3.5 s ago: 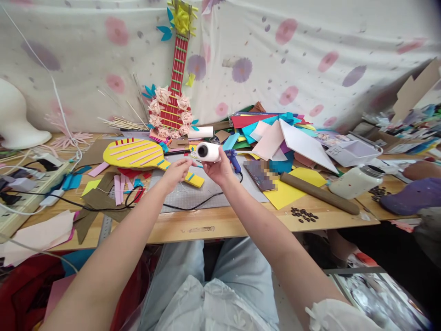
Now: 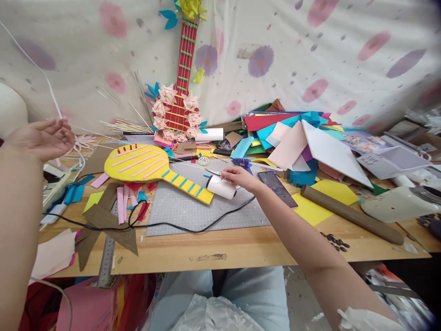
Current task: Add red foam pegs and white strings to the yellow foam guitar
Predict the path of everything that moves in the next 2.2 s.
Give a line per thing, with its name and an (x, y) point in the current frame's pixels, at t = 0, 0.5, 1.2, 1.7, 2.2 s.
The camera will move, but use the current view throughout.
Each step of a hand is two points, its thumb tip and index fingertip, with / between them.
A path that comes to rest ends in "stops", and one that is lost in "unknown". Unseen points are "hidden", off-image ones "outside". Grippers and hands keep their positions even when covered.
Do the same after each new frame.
white string: (146, 151) (155, 158) (122, 142) (117, 160) (112, 158)
left hand: (64, 125)/(59, 120) (79, 138)/(74, 131) (77, 122)/(76, 114) (79, 135)/(75, 131) (78, 133)/(73, 132)
right hand: (220, 173)/(222, 180) (220, 178)/(220, 183) (166, 166)/(166, 153) (151, 168)/(149, 176) (147, 177)/(149, 185)

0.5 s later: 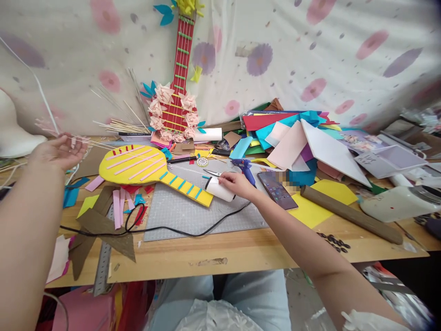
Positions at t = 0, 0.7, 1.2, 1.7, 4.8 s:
white string: (152, 160) (117, 144) (112, 163) (106, 160) (138, 168)
left hand: (71, 139)/(65, 133) (67, 123)/(66, 114) (70, 137)/(66, 133) (69, 135)/(64, 134) unknown
right hand: (219, 179)/(219, 184) (163, 168)/(163, 155) (148, 171)/(146, 179) (144, 181)/(145, 188) (231, 176)/(229, 181)

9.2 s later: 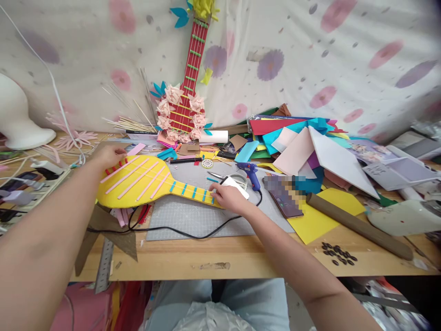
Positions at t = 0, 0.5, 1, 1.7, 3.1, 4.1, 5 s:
white thread spool: (235, 188) (235, 188) (235, 188) (244, 191) (277, 195) (305, 185) (298, 191)
white string: (169, 171) (184, 173) (218, 191) (223, 193) (245, 195) (259, 188) (256, 191)
left hand: (127, 157)/(125, 154) (150, 157)/(153, 155) (214, 192)/(216, 193) (216, 197)/(215, 201) (225, 197)/(221, 200) (223, 192)/(221, 195) (224, 197)/(221, 198)
right hand: (213, 193)/(210, 190) (220, 198)/(220, 202) (225, 196)/(224, 200) (236, 183)/(228, 180) (271, 199)/(274, 183) (300, 192)/(304, 179) (293, 196)/(302, 183)

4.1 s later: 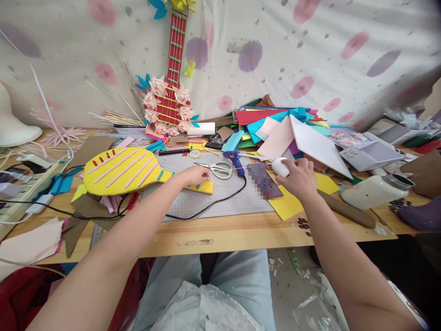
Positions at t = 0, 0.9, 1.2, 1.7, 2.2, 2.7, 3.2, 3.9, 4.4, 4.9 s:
white thread spool: (281, 167) (277, 174) (279, 175) stops
white string: (241, 173) (239, 176) (235, 177) (210, 173) (213, 179) (211, 179) (209, 179) (212, 179) (201, 171) (169, 161)
left hand: (209, 179)/(207, 182) (209, 183)/(207, 185) (209, 183)/(207, 185) (208, 184)/(207, 185) (208, 183)/(208, 185) (207, 181)/(206, 183) (201, 176)/(200, 182) (200, 176)/(199, 181) (179, 164)/(179, 165) unknown
right hand: (278, 175)/(282, 162) (273, 180)/(282, 167) (259, 175)/(262, 174) (212, 166)/(209, 165) (213, 176)/(216, 177) (212, 185)/(213, 183) (216, 186)/(218, 189) (222, 183)/(222, 185) (223, 180)/(222, 184) (221, 178)/(221, 182)

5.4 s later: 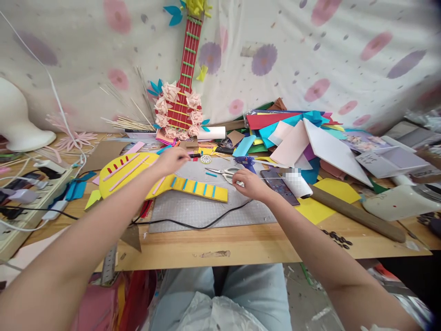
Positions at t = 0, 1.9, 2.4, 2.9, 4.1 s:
white string: (212, 170) (185, 167) (190, 168) (195, 168) (174, 168)
right hand: (234, 183)/(234, 187) (238, 187)/(238, 190) (238, 186)/(238, 189) (237, 185)/(237, 188) (225, 188)/(224, 192)

